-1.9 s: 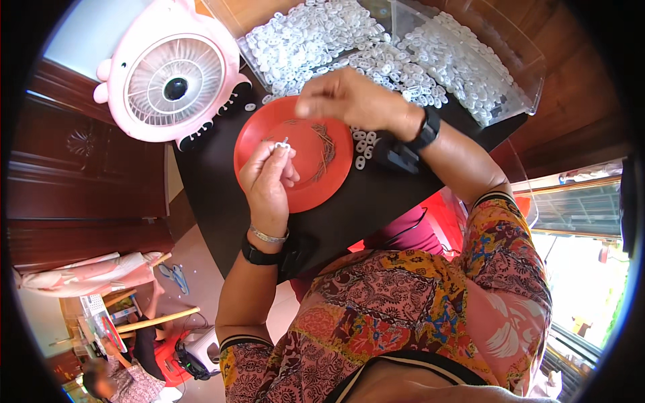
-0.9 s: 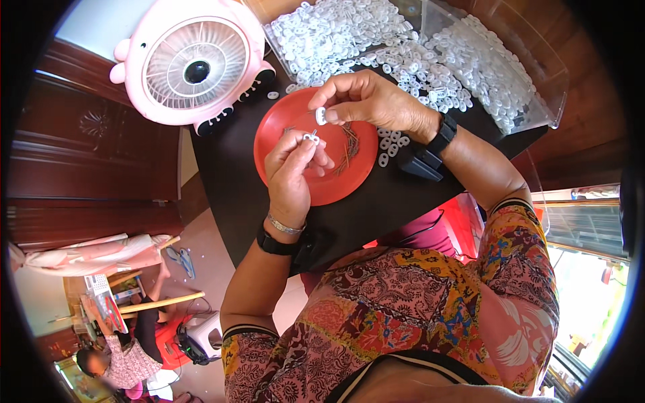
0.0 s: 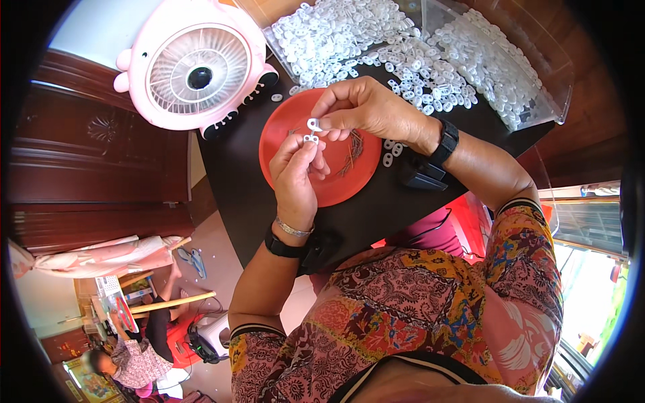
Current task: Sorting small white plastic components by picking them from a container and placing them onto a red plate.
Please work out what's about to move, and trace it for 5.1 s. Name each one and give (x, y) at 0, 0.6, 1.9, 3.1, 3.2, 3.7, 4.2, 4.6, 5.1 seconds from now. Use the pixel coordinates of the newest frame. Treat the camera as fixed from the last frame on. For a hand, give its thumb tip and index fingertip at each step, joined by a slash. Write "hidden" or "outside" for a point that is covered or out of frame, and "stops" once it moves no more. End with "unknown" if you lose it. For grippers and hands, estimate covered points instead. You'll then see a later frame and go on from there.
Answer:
white plastic two-hole piece: (314, 124) (315, 124) (315, 133) (315, 128) (314, 127) (312, 134) (314, 144) stops
right hand: (322, 121)/(317, 119) (322, 121)/(317, 120) (325, 136)/(309, 130) (319, 129)/(317, 125) (319, 129)/(316, 125) (319, 134)/(316, 133) (326, 157)/(316, 140) (324, 153)/(313, 135) (327, 152)/(310, 136)

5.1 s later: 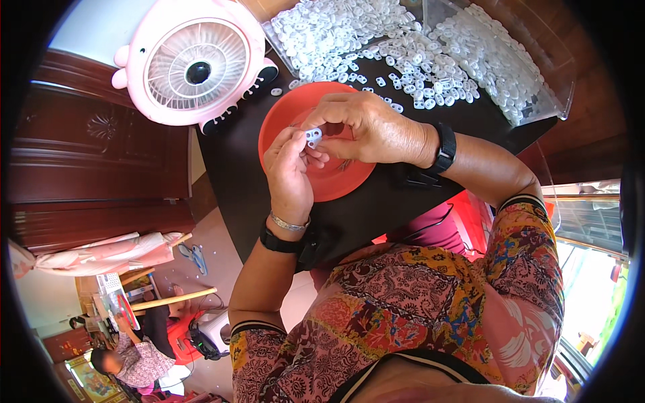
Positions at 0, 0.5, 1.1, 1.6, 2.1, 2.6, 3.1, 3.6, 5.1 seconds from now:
white plastic two-hole piece: (312, 143) (317, 140) (302, 131) (287, 124) (296, 126) (304, 126) (307, 128) (306, 129) hidden
white plastic two-hole piece: (313, 134) (318, 134) (319, 135) (332, 111) hidden hidden hidden hidden (320, 108)
left hand: (296, 133)/(313, 136) (312, 135)/(321, 140) (290, 127)/(308, 137) (276, 126)/(295, 133) (287, 127)/(304, 134) (297, 128)/(311, 134) (298, 128)/(314, 134) (300, 130)/(310, 133) (295, 127)/(303, 138)
right hand: (326, 147)/(309, 130) (328, 148)/(311, 137) (326, 138)/(318, 131) (353, 150)/(353, 149) (338, 132)/(336, 128) (333, 126)/(329, 121) (329, 141)/(325, 136) (334, 130)/(332, 127) (339, 112)/(338, 107)

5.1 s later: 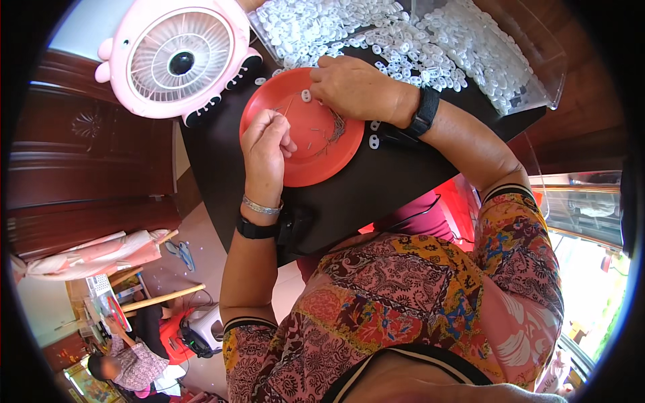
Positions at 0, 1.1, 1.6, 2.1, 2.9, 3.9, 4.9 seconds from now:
white plastic two-hole piece: hidden (299, 122) (276, 111) (277, 111) (280, 111) (281, 113) (276, 116)
left hand: (280, 116)/(289, 128) (289, 119)/(306, 121) (267, 110)/(280, 118) unknown
right hand: (325, 101)/(325, 97) (303, 116)/(292, 114) (329, 119)/(329, 117) (328, 111)/(327, 109) (321, 114)/(320, 107) (306, 87)/(299, 85) (445, 151)/(451, 145)

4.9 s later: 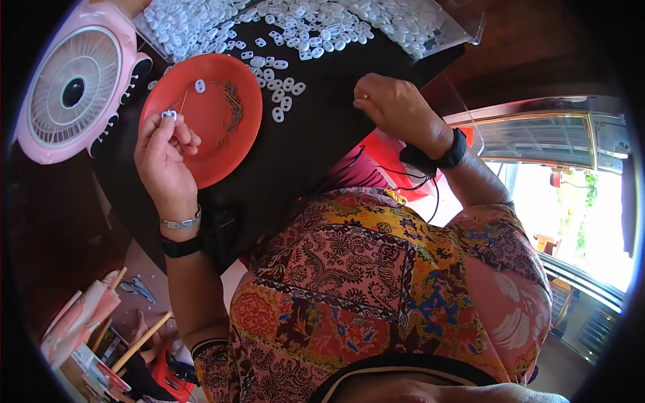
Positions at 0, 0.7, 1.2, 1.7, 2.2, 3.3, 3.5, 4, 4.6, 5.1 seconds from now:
white plastic two-hole piece: (169, 116) (172, 116) (187, 112) (188, 117) (189, 116) (162, 115) (161, 115) (178, 114) (185, 114) (184, 117)
white plastic two-hole piece: (200, 87) hidden hidden hidden hidden hidden hidden (183, 93) (186, 98) (184, 109)
small metal pin: hidden (176, 103) hidden hidden hidden (161, 107) (161, 106) (179, 106) (185, 107) hidden
left hand: (165, 117)/(178, 118) (167, 117)/(181, 120) (183, 115)/(195, 122) (187, 122)/(195, 131) (190, 121)/(195, 131) (160, 119)/(170, 126) (161, 117)/(171, 123) (179, 115)/(187, 126) (183, 116)/(193, 125) (184, 117)/(196, 123)
right hand: (359, 103)/(364, 96) (183, 90)/(182, 93) (185, 104)/(190, 107) (187, 103)/(196, 107) (187, 103)/(198, 106) (206, 82)/(205, 81) (207, 85)/(202, 80) (183, 87)/(181, 88) (187, 94)/(185, 93) (191, 112)/(187, 106)

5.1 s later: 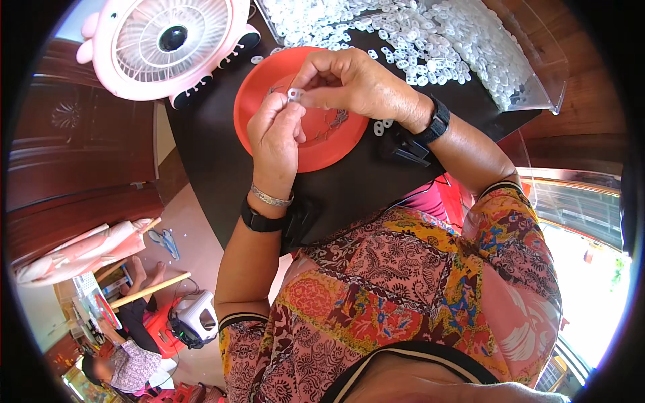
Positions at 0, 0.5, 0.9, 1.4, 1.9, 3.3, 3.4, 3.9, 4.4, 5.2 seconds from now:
white plastic two-hole piece: (293, 102) (296, 107) (295, 107) (298, 109) (363, 55) hidden hidden hidden hidden hidden
white plastic two-hole piece: (294, 95) (295, 100) (295, 101) (298, 107) (361, 47) hidden hidden hidden hidden hidden
white plastic two-hole piece: hidden hidden hidden hidden hidden (318, 80) (302, 95) (290, 94) (286, 97) (285, 95)
left hand: (294, 102)/(303, 111) (287, 102)/(304, 103) (280, 100)/(299, 105) (283, 105)/(305, 111) (274, 104)/(295, 113) (281, 95)/(298, 102) (287, 93)/(303, 101) (291, 95)/(304, 99) (283, 96)/(291, 108) (282, 95)/(290, 105)
right hand: (304, 100)/(300, 93) (309, 117)/(299, 97) (301, 116)/(294, 96) (300, 115)/(297, 108) (334, 53)/(337, 36) (319, 74)/(317, 73) (304, 89)/(301, 87) (300, 95)/(298, 91) (322, 98)/(316, 92) (325, 103)/(318, 95)

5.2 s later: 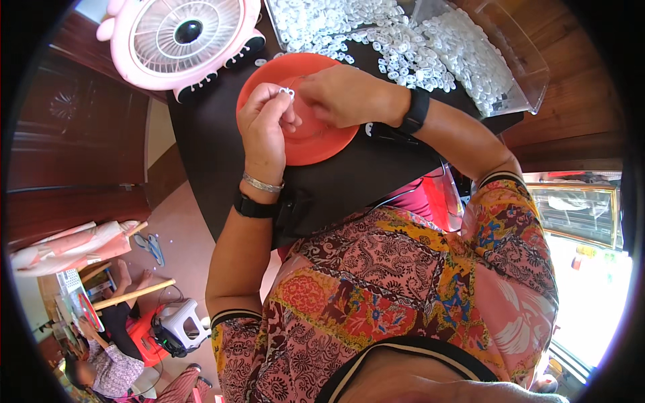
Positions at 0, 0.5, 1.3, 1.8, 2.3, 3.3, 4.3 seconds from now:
white plastic two-hole piece: (287, 93) (298, 98) (304, 100) (303, 102) (306, 103) (293, 93) hidden
white plastic two-hole piece: (369, 129) (369, 129) (369, 129) (369, 129) (369, 129) (374, 112) (296, 81)
left hand: (284, 93)/(290, 102) (296, 98)/(300, 106) (303, 101)/(305, 111) (302, 103)/(303, 113) (305, 104)/(306, 112) (291, 94)/(296, 102) unknown
right hand: (321, 106)/(314, 98) (310, 78)/(307, 82) (308, 90)/(308, 95) (308, 92)/(311, 97) (309, 97)/(313, 98) (380, 113)/(376, 106) (301, 76)/(295, 76)

